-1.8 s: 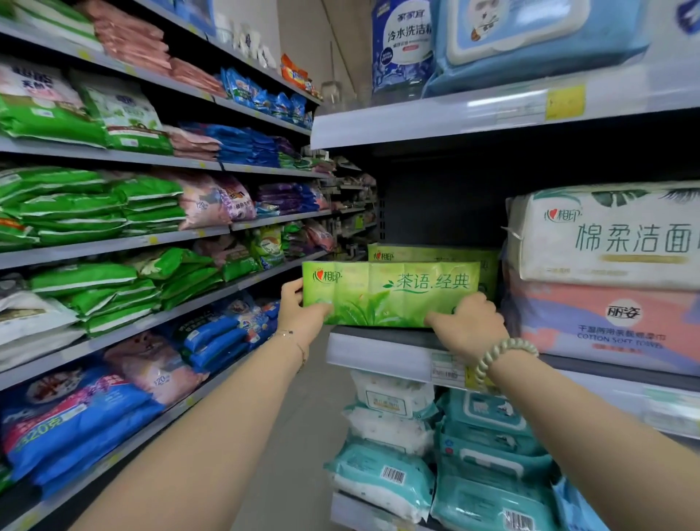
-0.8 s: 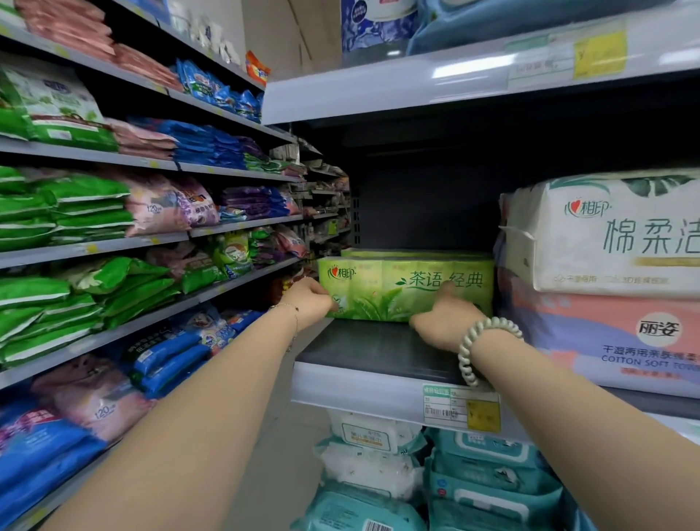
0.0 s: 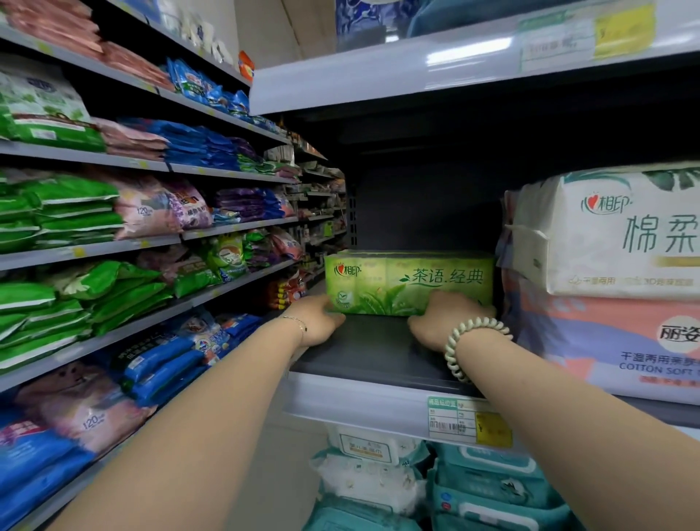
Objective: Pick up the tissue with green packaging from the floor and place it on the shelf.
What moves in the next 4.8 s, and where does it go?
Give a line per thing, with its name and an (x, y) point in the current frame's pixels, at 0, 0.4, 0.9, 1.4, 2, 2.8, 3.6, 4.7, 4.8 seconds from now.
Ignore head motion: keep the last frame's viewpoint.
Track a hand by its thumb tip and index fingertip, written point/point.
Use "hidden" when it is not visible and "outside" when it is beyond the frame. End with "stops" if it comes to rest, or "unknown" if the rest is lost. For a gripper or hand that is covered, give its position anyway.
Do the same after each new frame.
left hand: (343, 310)/(338, 302) (308, 311)/(302, 311) (202, 407)/(195, 398) outside outside outside outside unknown
right hand: (416, 313)/(430, 313) (377, 306)/(396, 317) (269, 400)/(291, 377) outside outside outside outside outside outside

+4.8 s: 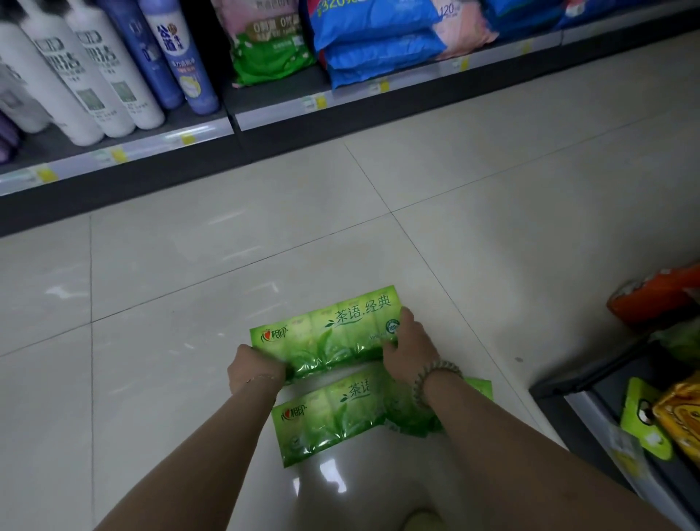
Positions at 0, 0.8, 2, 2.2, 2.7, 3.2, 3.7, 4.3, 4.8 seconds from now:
green tissue pack: (327, 333) (410, 198) hidden hidden hidden hidden hidden hidden hidden
left hand: (285, 368)/(265, 362) (325, 226)/(288, 200) unknown
right hand: (386, 340)/(399, 309) (492, 204)/(557, 192) unknown

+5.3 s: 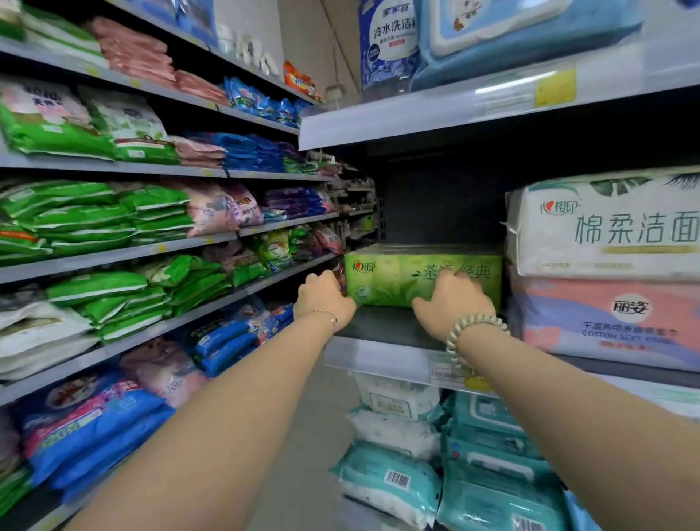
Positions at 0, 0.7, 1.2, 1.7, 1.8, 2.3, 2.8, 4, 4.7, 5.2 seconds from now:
green tissue pack: hidden hidden outside outside outside outside outside outside outside (105, 467)
left hand: (348, 297)/(337, 287) (252, 365)/(248, 341) (118, 511)/(124, 477) outside outside outside outside outside outside (37, 505)/outside
right hand: (419, 295)/(442, 281) (293, 370)/(305, 341) (164, 509)/(177, 466) outside outside outside outside outside outside/(198, 497) (206, 454)/(222, 405)

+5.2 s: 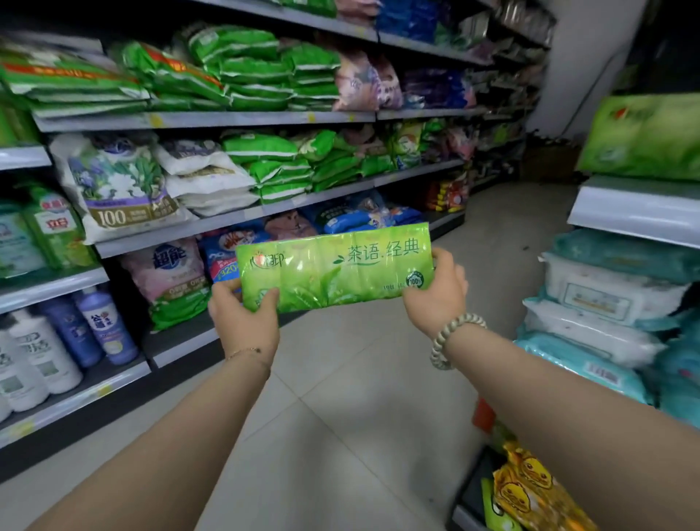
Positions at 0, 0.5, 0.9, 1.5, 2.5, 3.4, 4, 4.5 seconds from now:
green tissue pack: (335, 268) (465, 161) (616, 90) outside outside outside stops
left hand: (276, 287)/(248, 282) (367, 189)/(336, 180) (483, 129)/(450, 115) (601, 139)/(568, 125) (664, 174)/(569, 129) (581, 151)/(566, 142) (435, 256)/(433, 239) (331, 350)/(330, 331)
right hand: (411, 287)/(425, 248) (562, 204)/(600, 149) outside outside outside outside (526, 282)/(517, 262) (373, 369)/(367, 353)

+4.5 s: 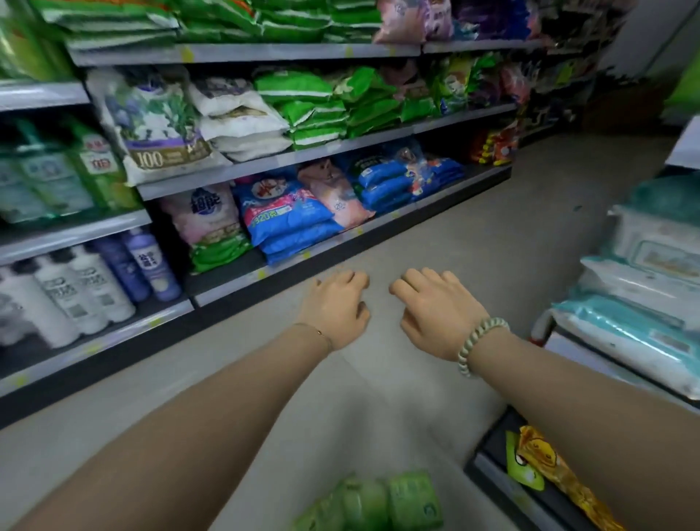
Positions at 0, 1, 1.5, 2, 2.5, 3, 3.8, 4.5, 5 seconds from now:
green tissue pack: (323, 512) (323, 512) outside (305, 524) (298, 520) (299, 469) (314, 379) (380, 280) (538, 162)
left hand: (366, 297)/(366, 278) (299, 511)/(292, 499) outside outside outside (264, 502)/(244, 507) (270, 393)/(252, 394) (292, 286)/(260, 269) (382, 183)/(333, 159)
right hand: (409, 319)/(403, 302) (324, 513)/(319, 493) outside (342, 527)/(359, 482) (335, 520)/(355, 474) (334, 464)/(362, 433) (357, 367)/(388, 345) (441, 275)/(485, 255) (619, 186)/(685, 158)

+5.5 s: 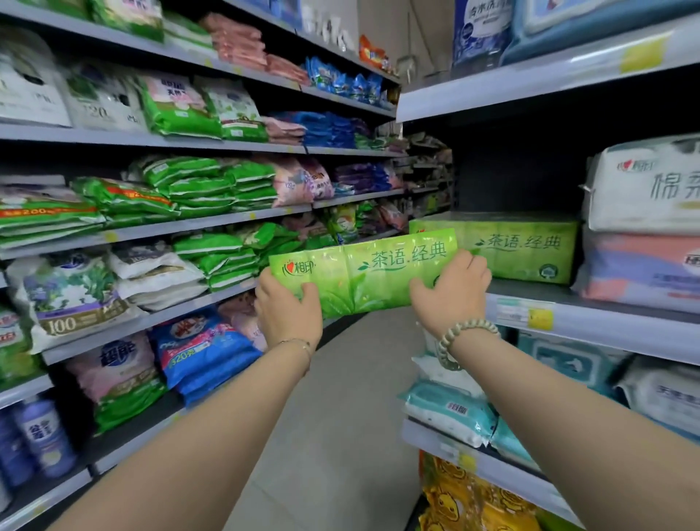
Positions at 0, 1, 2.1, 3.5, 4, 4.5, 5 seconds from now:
green tissue pack: (364, 274) (451, 241) (485, 255) (467, 254) hidden hidden hidden
left hand: (303, 284)/(268, 269) (406, 242)/(370, 232) (444, 258)/(407, 240) (305, 436)/(301, 417) (302, 515)/(296, 497) outside outside
right hand: (419, 279)/(448, 264) (500, 251)/(539, 231) (496, 290)/(535, 244) (335, 438)/(332, 412) (348, 513)/(349, 499) outside outside

